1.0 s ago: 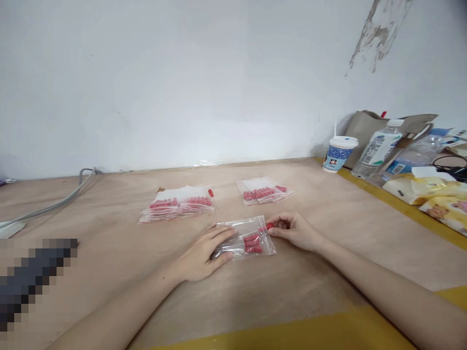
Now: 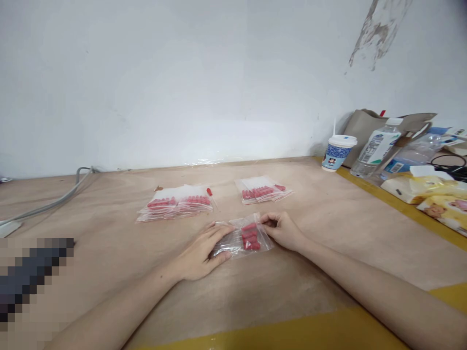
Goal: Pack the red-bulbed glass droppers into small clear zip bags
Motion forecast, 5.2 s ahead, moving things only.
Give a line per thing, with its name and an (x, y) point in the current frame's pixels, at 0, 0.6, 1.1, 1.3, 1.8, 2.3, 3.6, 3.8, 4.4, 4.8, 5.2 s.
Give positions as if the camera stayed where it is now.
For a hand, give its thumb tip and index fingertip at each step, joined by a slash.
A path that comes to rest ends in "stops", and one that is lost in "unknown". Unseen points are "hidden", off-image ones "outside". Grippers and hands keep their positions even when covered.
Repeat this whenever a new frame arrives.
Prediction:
clear zip bag of droppers: (243, 236) (245, 237) (245, 239) (245, 238) (245, 238) (246, 238) (243, 237) (243, 237) (244, 241) (245, 240) (237, 224)
red-bulbed glass dropper: (212, 196) (212, 196) (219, 188) (256, 183) (276, 207) (277, 210) (248, 223) (242, 225) (244, 229) hidden hidden
left hand: (229, 252)/(238, 230) (230, 254)/(239, 234) (230, 256)/(240, 235) (231, 255)/(240, 235) (232, 254)/(240, 235) (231, 255)/(240, 234) (230, 254)/(239, 230) (231, 253)/(239, 229) (230, 255)/(239, 233) (224, 238)/(232, 233) (234, 239)/(237, 224)
right hand: (258, 226)/(255, 227) (244, 195)/(242, 195) (214, 190)/(215, 182) (256, 186)/(260, 168) (271, 207)/(283, 197) (273, 207)/(283, 204) (252, 220)/(259, 223) (258, 222)/(249, 224) (257, 225)/(254, 226) (266, 240)/(262, 231) (260, 241)/(247, 232)

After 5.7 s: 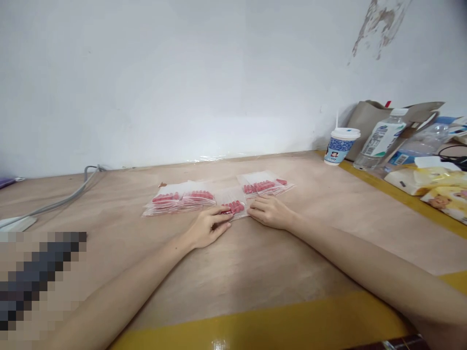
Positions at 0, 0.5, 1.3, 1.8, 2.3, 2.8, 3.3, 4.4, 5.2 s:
clear zip bag of droppers: (231, 202) (232, 201) (233, 197) (232, 203) (232, 203) (238, 214) (258, 230) (290, 183) (290, 183)
small stack of bagged droppers: (263, 183) (263, 183) (263, 183) (263, 183) (263, 183) (260, 184) (221, 192) (221, 188) (221, 188)
left hand: (229, 225)/(237, 216) (236, 223)/(238, 214) (243, 212)/(242, 215) (225, 216)/(225, 218) (222, 217)/(216, 221) (228, 232)/(230, 236) (245, 259)/(250, 252) (231, 198)/(235, 192) (252, 202)/(257, 196)
right hand: (251, 211)/(251, 216) (250, 211)/(252, 213) (248, 211)/(250, 213) (249, 210)/(251, 213) (250, 211)/(251, 214) (268, 183)/(270, 173) (232, 189)/(236, 182) (262, 197)/(257, 190) (270, 201)/(265, 199)

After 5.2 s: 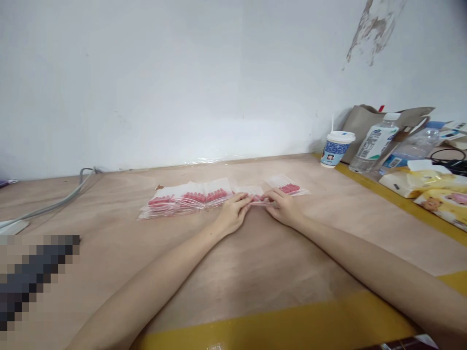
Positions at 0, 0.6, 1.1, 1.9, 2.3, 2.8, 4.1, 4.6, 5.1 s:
clear zip bag of droppers: (251, 195) (250, 199) (251, 197) (251, 197) (250, 201) (254, 200) (283, 185) stops
clear zip bag of droppers: hidden hidden hidden hidden hidden hidden (222, 188) (250, 194) (246, 195)
left hand: (249, 205)/(254, 199) (244, 213)/(251, 205) (259, 213)/(260, 213) (256, 211)/(254, 214) (240, 213)/(240, 214) (228, 207)/(221, 212) (219, 187)/(225, 184) (249, 211)/(253, 199) (242, 211)/(248, 202)
right hand: (267, 203)/(261, 201) (268, 208)/(268, 210) (267, 210)/(268, 214) (267, 211)/(268, 215) (268, 210)/(269, 215) (278, 207)/(279, 212) (286, 195)/(283, 189) (266, 205)/(260, 199) (265, 204)/(263, 208)

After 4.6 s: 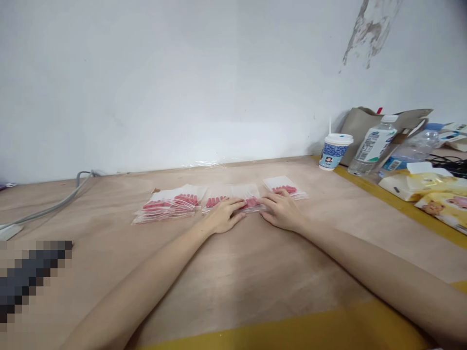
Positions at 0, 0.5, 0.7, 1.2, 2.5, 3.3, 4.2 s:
clear zip bag of droppers: (247, 197) (243, 199) (244, 199) (245, 199) (246, 203) (282, 186) (280, 186)
clear zip bag of droppers: (216, 197) (216, 197) (216, 197) (216, 197) (216, 197) (225, 200) (231, 200)
left hand: (246, 216)/(250, 203) (238, 215)/(244, 206) (241, 217)/(245, 204) (254, 211)/(254, 213) (239, 220)/(239, 205) (237, 217)/(241, 205) (228, 214)/(234, 208)
right hand: (263, 209)/(257, 203) (262, 208)/(260, 212) (262, 208)/(262, 213) (258, 210)/(259, 212) (260, 213)/(256, 206) (296, 193)/(294, 190) (250, 210)/(248, 210)

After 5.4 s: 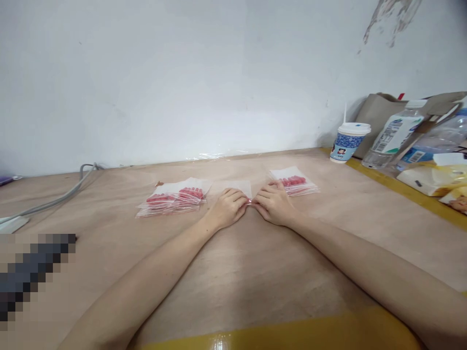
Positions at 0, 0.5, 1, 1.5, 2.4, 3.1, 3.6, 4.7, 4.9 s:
clear zip bag of droppers: (238, 192) (236, 196) (237, 196) (245, 194) (282, 178) stops
clear zip bag of droppers: (192, 189) (192, 189) (192, 189) (191, 188) (230, 195) (237, 194) (234, 195) stops
left hand: (247, 204)/(248, 206) (228, 208)/(229, 210) (229, 208)/(223, 211) (216, 207)/(210, 190) (230, 213)/(239, 200) (230, 213)/(234, 209) (237, 213)/(236, 204) (226, 208)/(227, 211) (223, 207)/(218, 212)
right hand: (254, 202)/(255, 205) (255, 202)/(257, 206) (256, 200)/(257, 203) (255, 194)/(261, 197) (250, 215)/(248, 206) (253, 203)/(253, 207) stops

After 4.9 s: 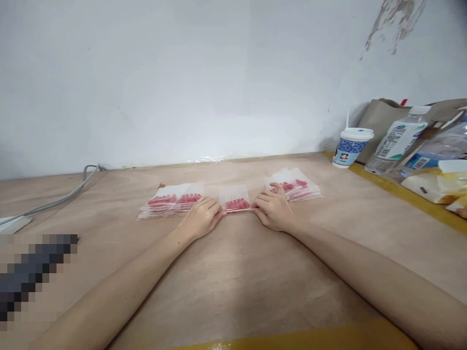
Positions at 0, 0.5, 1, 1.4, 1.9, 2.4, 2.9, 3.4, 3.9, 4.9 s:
clear zip bag of droppers: (235, 199) (249, 193) (287, 179) (297, 179) stops
clear zip bag of droppers: (190, 193) (190, 193) (192, 193) (222, 198) (235, 201) (235, 200) (234, 198) (236, 196) (236, 199) (240, 204)
left hand: (225, 211)/(219, 216) (224, 211)/(220, 212) (218, 207)/(205, 200) (229, 214)/(233, 201) (228, 214)/(231, 201) (232, 221)/(239, 214) (244, 218)/(246, 207) (248, 210)/(250, 212) (237, 211)/(238, 214) (215, 210)/(205, 200)
right hand: (255, 206)/(254, 210) (271, 197)/(268, 197) (311, 170)/(311, 171) (319, 175)/(318, 174) (244, 221)/(242, 210) (253, 211)/(250, 213) (255, 209)/(253, 211) (251, 210)/(252, 211) (254, 209)/(254, 211) (253, 208)/(265, 214)

